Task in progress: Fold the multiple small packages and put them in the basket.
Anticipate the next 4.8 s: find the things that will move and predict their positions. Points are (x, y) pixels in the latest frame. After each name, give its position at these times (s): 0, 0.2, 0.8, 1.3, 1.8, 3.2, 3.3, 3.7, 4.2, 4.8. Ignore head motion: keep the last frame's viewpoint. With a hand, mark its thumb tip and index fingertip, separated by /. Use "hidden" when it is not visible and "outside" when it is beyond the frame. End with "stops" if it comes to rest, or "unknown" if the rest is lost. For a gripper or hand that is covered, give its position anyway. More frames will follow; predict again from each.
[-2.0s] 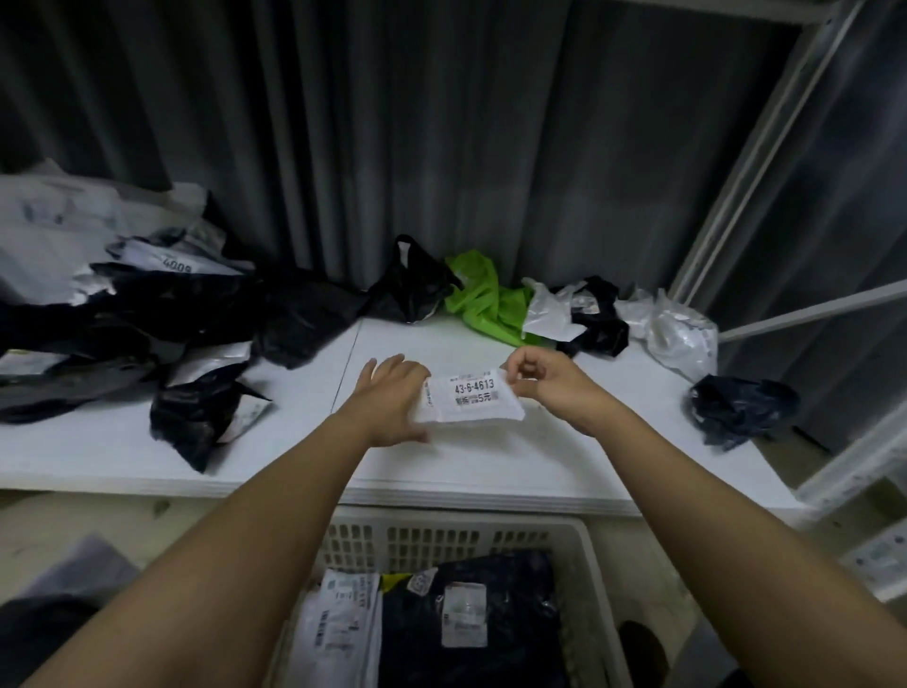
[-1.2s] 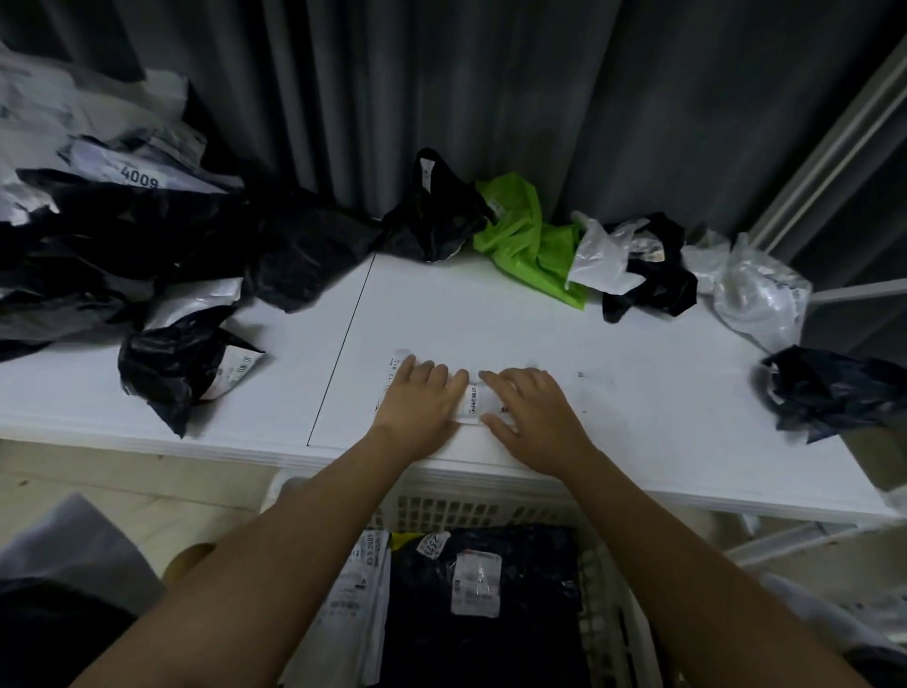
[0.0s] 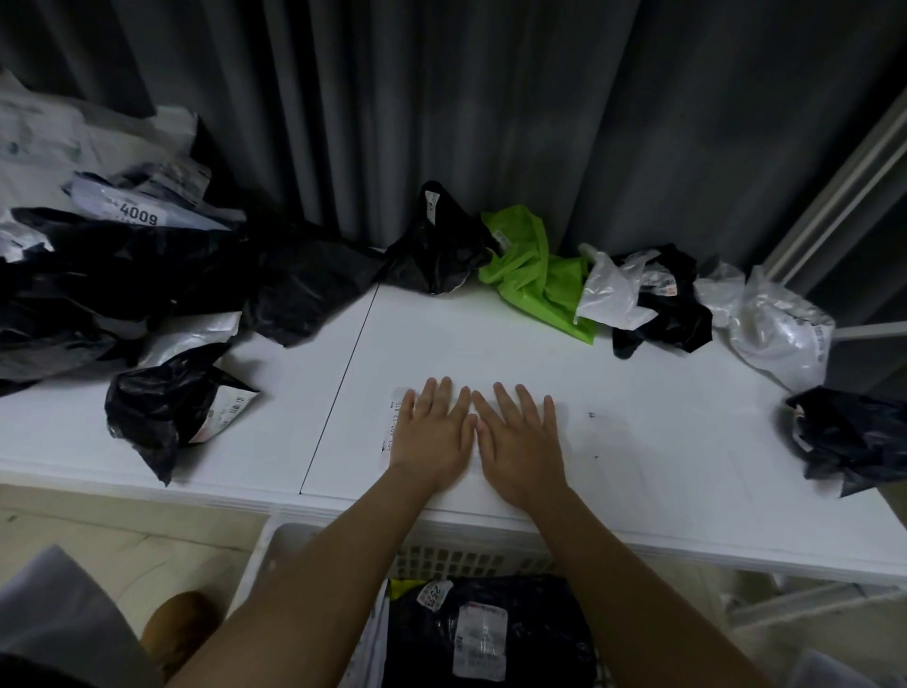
small translucent white package labeled 1-9-99: (614, 291) (614, 291) (614, 291) (614, 291) (614, 291) (614, 291) (614, 291) (610, 270) (625, 218) (522, 365)
left hand: (470, 413)/(465, 379) (469, 410)/(463, 376) (470, 415)/(462, 377) (470, 417)/(462, 380) (469, 421)/(463, 381) (524, 351)/(517, 345) (531, 333)/(526, 327) (546, 313)/(543, 317) (542, 292)/(536, 276) (455, 300)/(463, 325)
right hand: (480, 422)/(479, 402) (489, 417)/(489, 393) (490, 420)/(490, 390) (491, 424)/(490, 388) (486, 426)/(489, 386) (584, 353)/(603, 296) (580, 363)/(601, 290) (611, 333)/(604, 310) (672, 235)/(664, 223) (574, 347)/(575, 338)

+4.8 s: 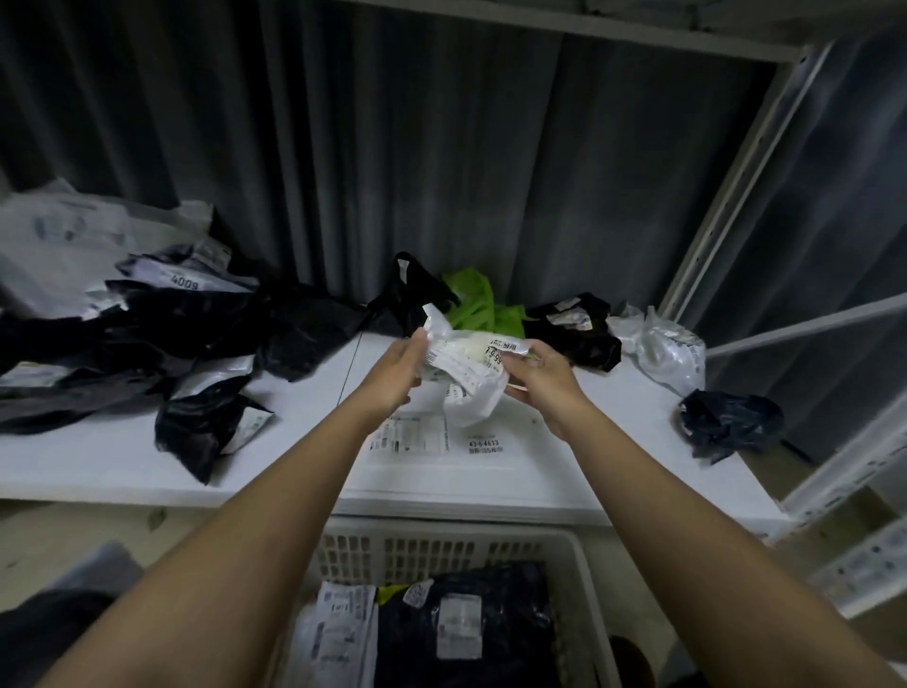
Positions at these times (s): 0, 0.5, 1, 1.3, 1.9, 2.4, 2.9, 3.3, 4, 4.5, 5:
small translucent white package labeled 1-9-99: (468, 366) (443, 404) (452, 420) (451, 421) (436, 425) (447, 407) (448, 401) (489, 426) (472, 424) (477, 419) (468, 422)
left hand: (423, 327)/(430, 347) (424, 375)/(413, 394) (432, 395)/(427, 401) (429, 403)/(413, 403) (413, 405)/(413, 393) (428, 408)/(431, 434) (419, 398)/(411, 407) (472, 447)/(449, 421) (444, 430)/(448, 394) (477, 418)/(473, 388) (475, 431)/(468, 401)
right hand: (502, 357)/(502, 351) (471, 377)/(471, 386) (470, 411)/(475, 406) (462, 412)/(467, 409) (464, 420)/(457, 421) (473, 413)/(467, 399) (484, 417)/(480, 408) (531, 425)/(526, 416) (512, 429)/(511, 419) (483, 419)/(482, 390) (480, 437)/(478, 405)

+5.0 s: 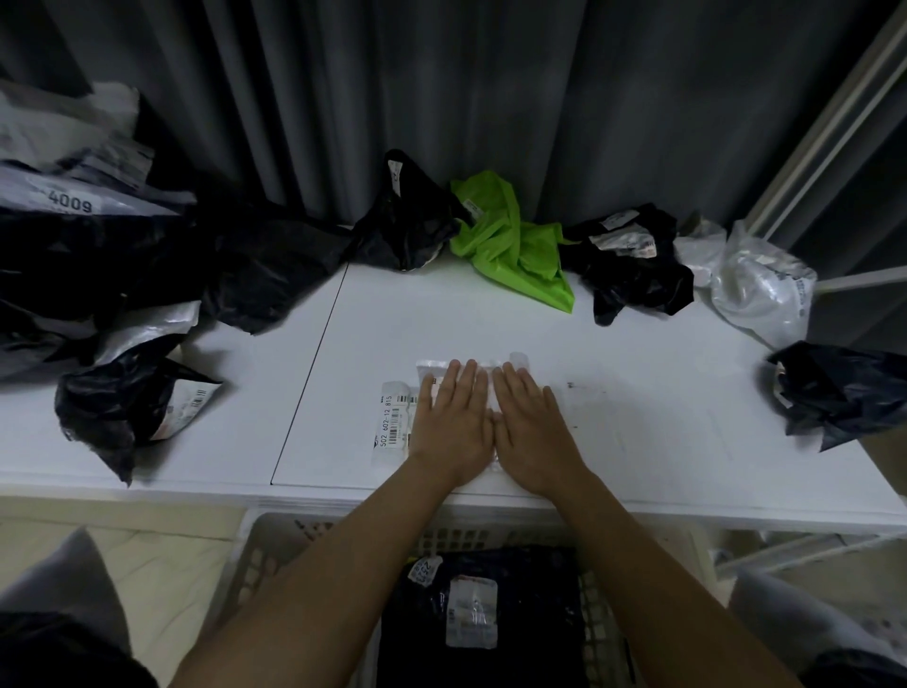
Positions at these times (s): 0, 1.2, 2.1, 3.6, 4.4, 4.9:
small translucent white package labeled 1-9-99: (482, 397) (481, 424) stops
glossy white package with yellow sticker labeled 6403: (762, 287) (762, 287) (762, 287) (757, 268) (727, 195) (514, 338)
left hand: (492, 411)/(483, 361) (488, 418)/(480, 369) (492, 419)/(483, 375) (695, 270)/(697, 268) (660, 213)/(642, 136) (454, 317)/(453, 292)
right hand: (498, 414)/(497, 367) (495, 421)/(494, 372) (493, 421)/(489, 378) (752, 287)/(770, 263) (727, 243)/(731, 220) (566, 356)/(549, 339)

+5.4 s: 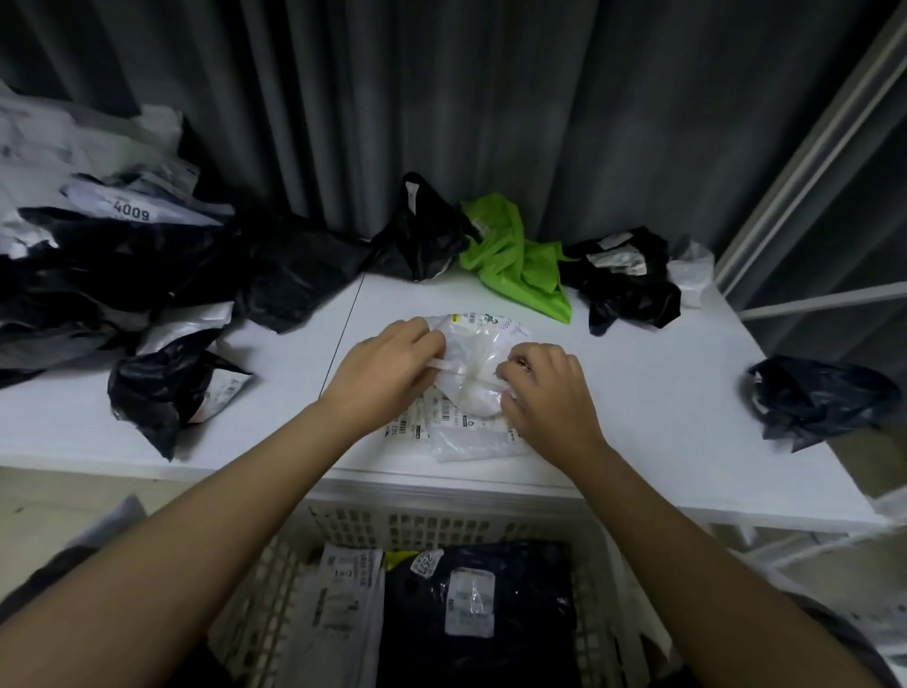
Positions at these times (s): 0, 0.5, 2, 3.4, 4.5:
glossy white package with yellow sticker labeled 6403: (475, 362) (466, 351) (451, 393) stops
left hand: (427, 378)/(426, 363) (378, 406)/(389, 387) (432, 412)/(406, 357) (448, 373)/(442, 345) (448, 379)/(442, 350)
right hand: (514, 393)/(509, 376) (558, 401)/(548, 388) (436, 385)/(444, 350) (459, 377)/(465, 347) (459, 381)/(464, 351)

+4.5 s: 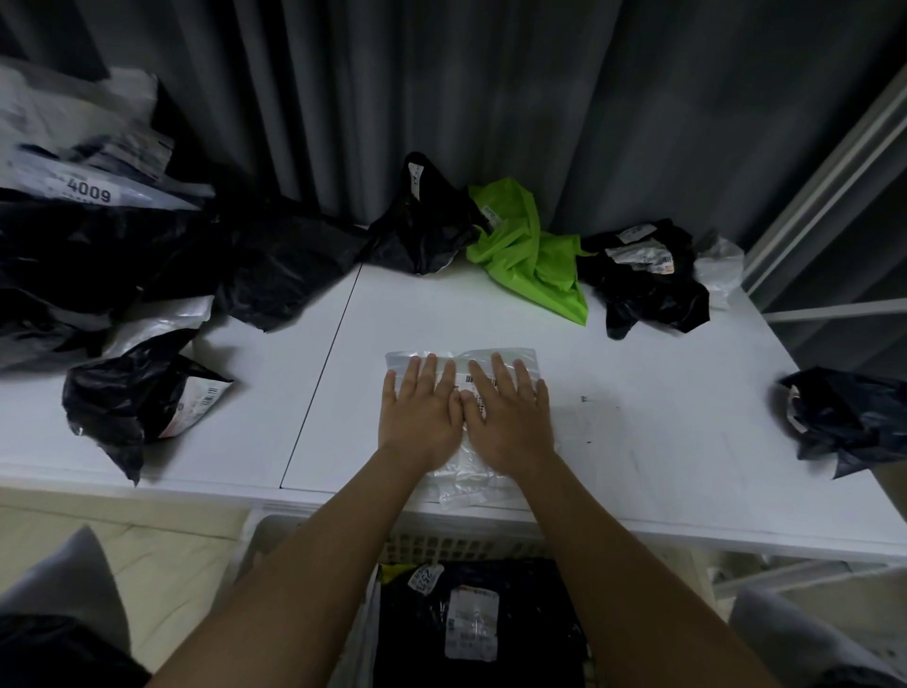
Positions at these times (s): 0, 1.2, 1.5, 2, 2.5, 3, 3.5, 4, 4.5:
right hand: (466, 391)/(472, 357) (465, 396)/(473, 360) (465, 396)/(473, 360) (472, 393)/(473, 361) (469, 394)/(472, 362) (469, 395)/(473, 364) (466, 399)/(471, 365) (461, 399)/(465, 361) (474, 422)/(471, 387)

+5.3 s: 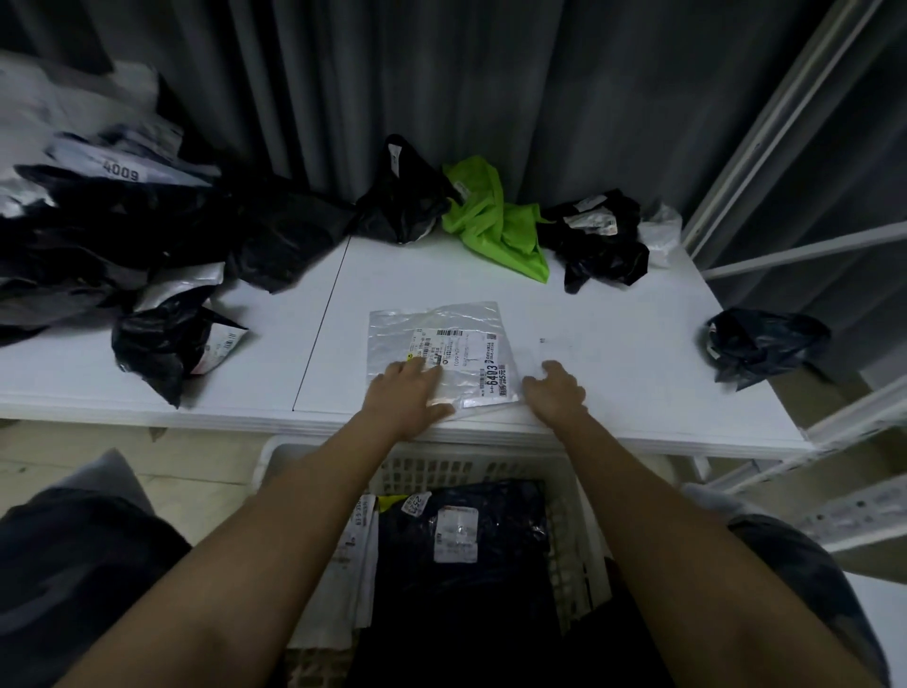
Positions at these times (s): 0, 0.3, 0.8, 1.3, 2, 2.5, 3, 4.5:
small flat white package labeled 43-6-4613: hidden (489, 410) (585, 306) (463, 307) (419, 357) hidden hidden hidden
small translucent white package labeled 1-9-99: (475, 410) (471, 406) (542, 299) (459, 269) (431, 345) (437, 351) (440, 352) (463, 355)
glossy white package with yellow sticker labeled 6403: (441, 356) (435, 351) (421, 341) (426, 377) (426, 377) (430, 368) (431, 361) (455, 366)
left hand: (452, 406)/(439, 364) (436, 394)/(429, 368) (422, 381)/(419, 358) (352, 292)/(368, 300) (378, 370)/(357, 362) (392, 342)/(370, 319) (433, 342)/(428, 309) (546, 261)/(542, 254)
right hand: (528, 382)/(545, 367) (509, 385)/(510, 383) (594, 311)/(611, 301) (525, 294)/(533, 278) (486, 354)/(511, 331) (480, 344)/(495, 312) (442, 346)/(447, 335) (590, 279)/(577, 274)

